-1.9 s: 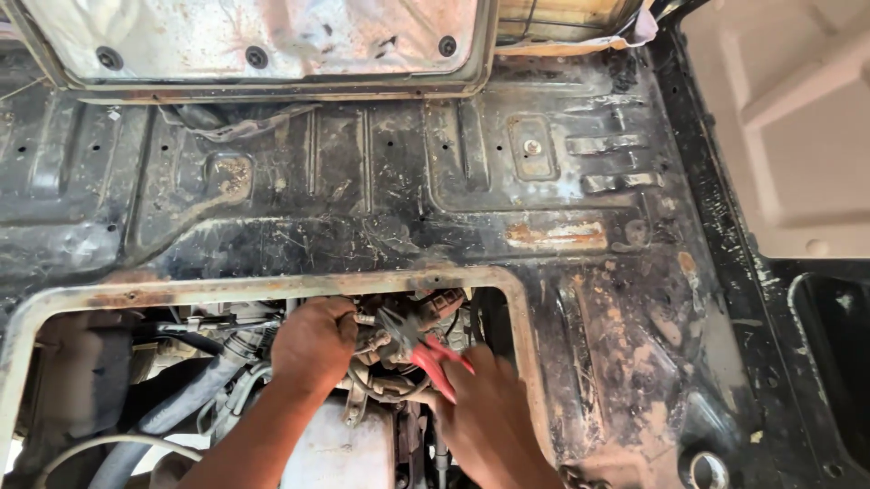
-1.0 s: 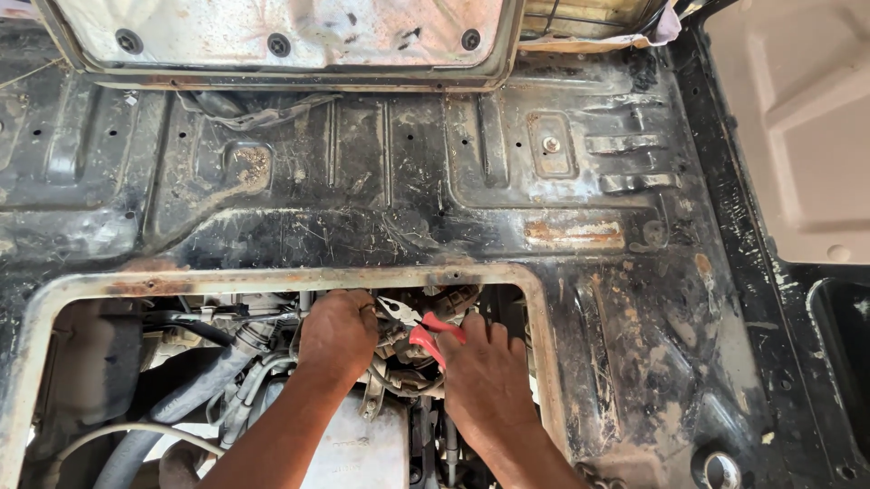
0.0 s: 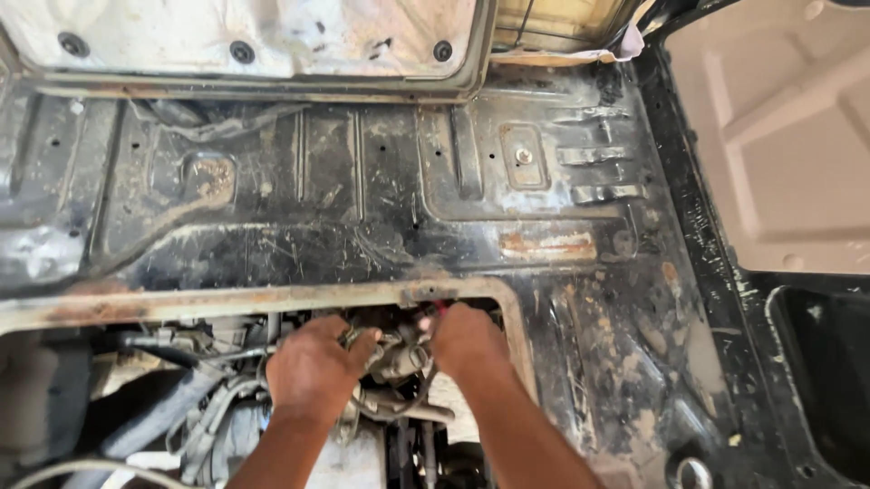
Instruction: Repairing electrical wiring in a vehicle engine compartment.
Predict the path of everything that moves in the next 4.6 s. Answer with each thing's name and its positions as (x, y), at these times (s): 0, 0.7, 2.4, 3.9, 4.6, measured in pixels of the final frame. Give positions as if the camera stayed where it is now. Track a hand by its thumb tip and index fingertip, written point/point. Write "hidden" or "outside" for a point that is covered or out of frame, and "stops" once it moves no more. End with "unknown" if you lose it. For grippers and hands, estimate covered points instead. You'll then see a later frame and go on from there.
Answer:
red-handled pliers: (436, 311) (419, 345) (432, 416) (360, 342) (352, 347)
left hand: (374, 337)/(343, 343) (348, 338)/(352, 326) (343, 324)/(341, 320) (345, 317)/(344, 310) (350, 322)/(348, 314)
right hand: (430, 334)/(444, 337) (435, 395)/(446, 377) (455, 468)/(456, 441) (347, 400)/(356, 391) (329, 407)/(359, 397)

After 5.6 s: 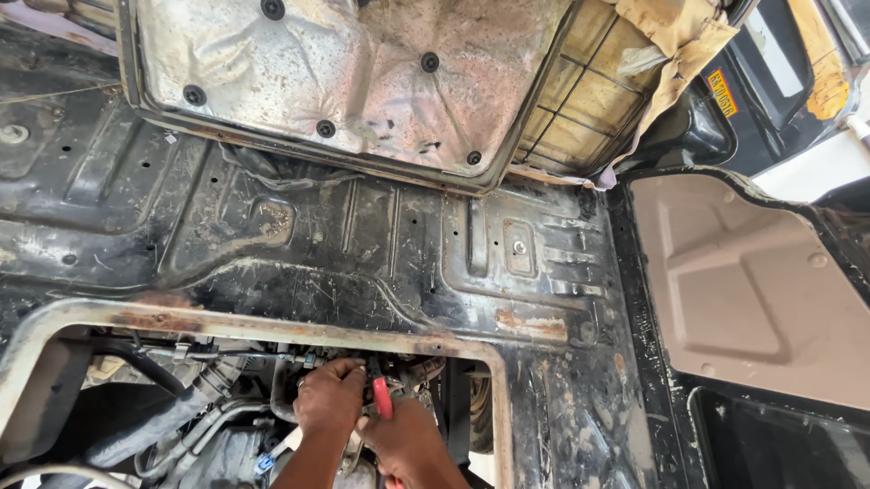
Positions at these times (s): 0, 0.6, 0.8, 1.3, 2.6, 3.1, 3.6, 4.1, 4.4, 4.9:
red-handled pliers: (382, 394) (387, 388) (382, 381) (389, 377) (415, 392) (412, 392) (411, 405) (412, 386) stops
right hand: (363, 426)/(377, 434) (374, 430)/(386, 425) (383, 427)/(396, 426) (389, 428)/(394, 425) (430, 422)/(441, 395) (441, 441)/(436, 426) (429, 445)/(431, 432) (433, 419)/(446, 390) (434, 417)/(445, 398) (430, 425)/(426, 413)

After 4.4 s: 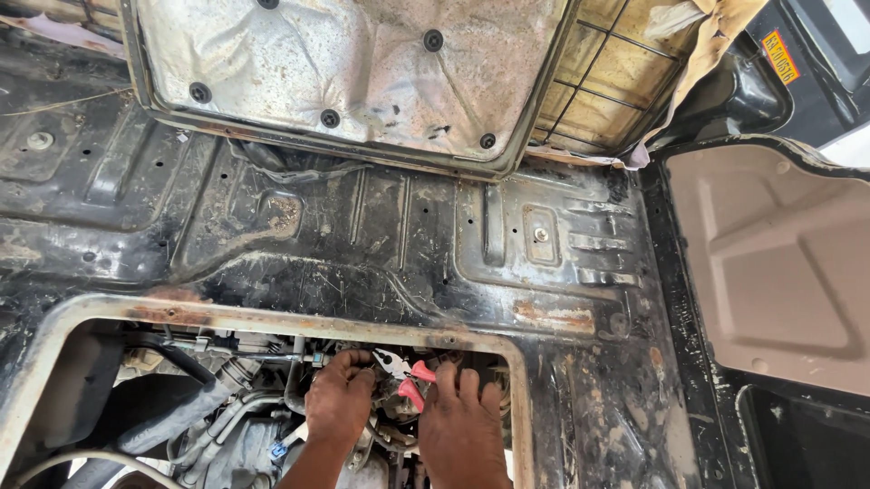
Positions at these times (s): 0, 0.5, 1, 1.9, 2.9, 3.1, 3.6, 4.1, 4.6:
red-handled pliers: (415, 380) (415, 380) (415, 367) (436, 405) (412, 375) (420, 377) (413, 375) (414, 369) (414, 377)
left hand: (367, 371)/(366, 358) (371, 366)/(364, 356) (370, 369)/(368, 358) (391, 371)/(384, 368) (395, 359)/(380, 367) (392, 360)/(378, 365) (383, 360)/(371, 365) (383, 358)/(373, 361) (406, 356)/(381, 358)
right hand: (438, 418)/(451, 398) (433, 426)/(431, 414) (422, 395)/(434, 390) (454, 460)/(449, 420) (426, 410)/(433, 417) (428, 420)/(426, 414) (420, 411)/(423, 410) (422, 411)/(425, 405) (424, 421)/(418, 410)

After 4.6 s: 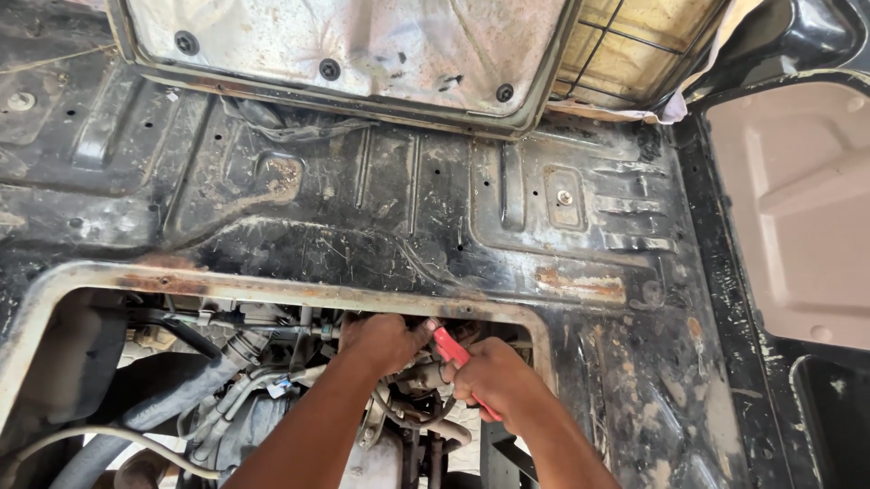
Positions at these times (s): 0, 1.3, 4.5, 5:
red-handled pliers: (449, 345) outside hidden outside
left hand: (438, 323)/(410, 326) (417, 335)/(409, 326) outside outside
right hand: (461, 392)/(453, 379) outside unknown

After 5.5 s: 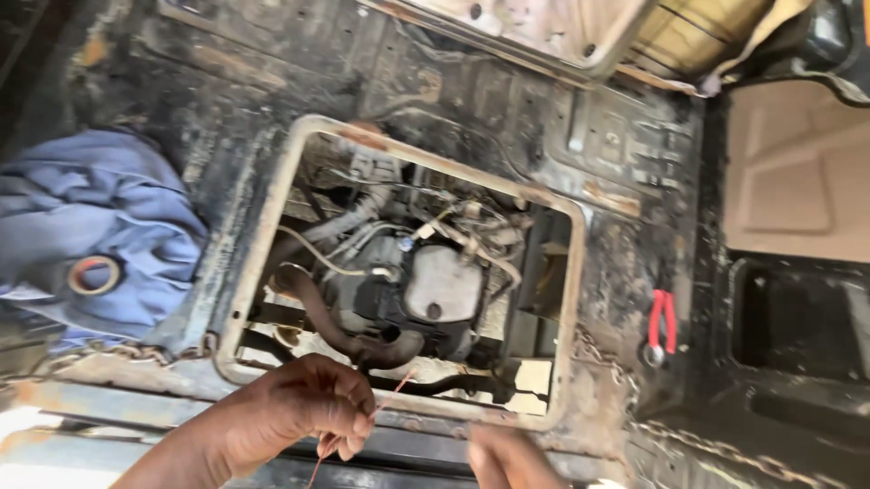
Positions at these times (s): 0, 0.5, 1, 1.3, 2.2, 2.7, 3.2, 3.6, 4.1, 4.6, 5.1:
thin copper wire piece: (370, 414) (464, 461) hidden hidden (536, 399) (541, 395) (545, 392) (551, 399) (550, 403) (531, 399) (516, 395)
left hand: (361, 412)/(358, 424) (440, 484)/(444, 474) (448, 372)/(439, 376) (434, 350)/(426, 349) (521, 388)/(516, 387) (525, 374)/(518, 371) (534, 385)/(540, 378) (550, 407)/(544, 394) (538, 411)/(535, 412) (549, 415)/(534, 404) (526, 401)/(517, 399)
right hand: (469, 446)/(473, 407) (494, 437)/(494, 436) (507, 369)/(518, 375) (497, 346)/(506, 349) (546, 398)/(553, 391) (547, 389)/(551, 387) (548, 397)/(554, 370) (558, 396)/(566, 374) (559, 399)/(563, 394) (534, 398)/(536, 385) (517, 396)/(531, 380)

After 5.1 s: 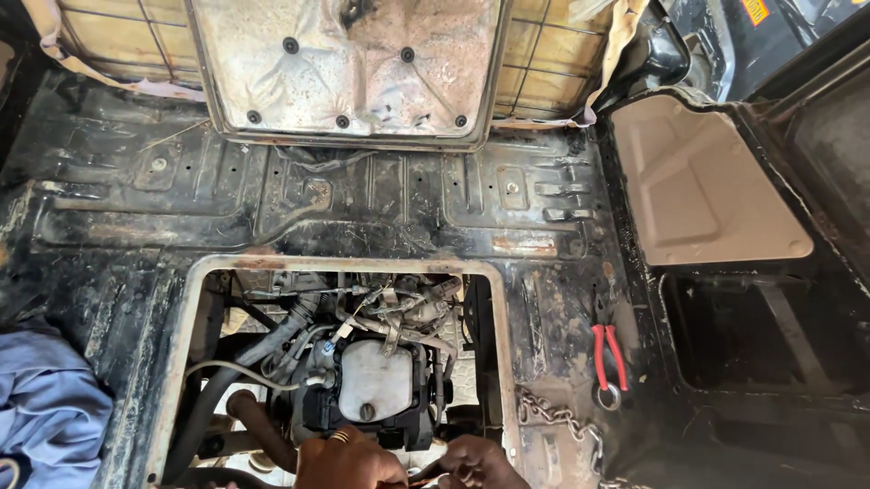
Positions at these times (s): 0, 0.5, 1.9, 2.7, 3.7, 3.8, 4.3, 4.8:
left hand: outside (417, 479)/(406, 481) (405, 486)/(411, 462) (412, 487)/(413, 446) (423, 486)/(414, 456) (424, 488)/(416, 450) (417, 488)/(416, 446) (425, 479)/(425, 465)
right hand: (444, 476)/(455, 453) (433, 472)/(448, 435) (428, 480)/(441, 451) (437, 483)/(450, 448) stops

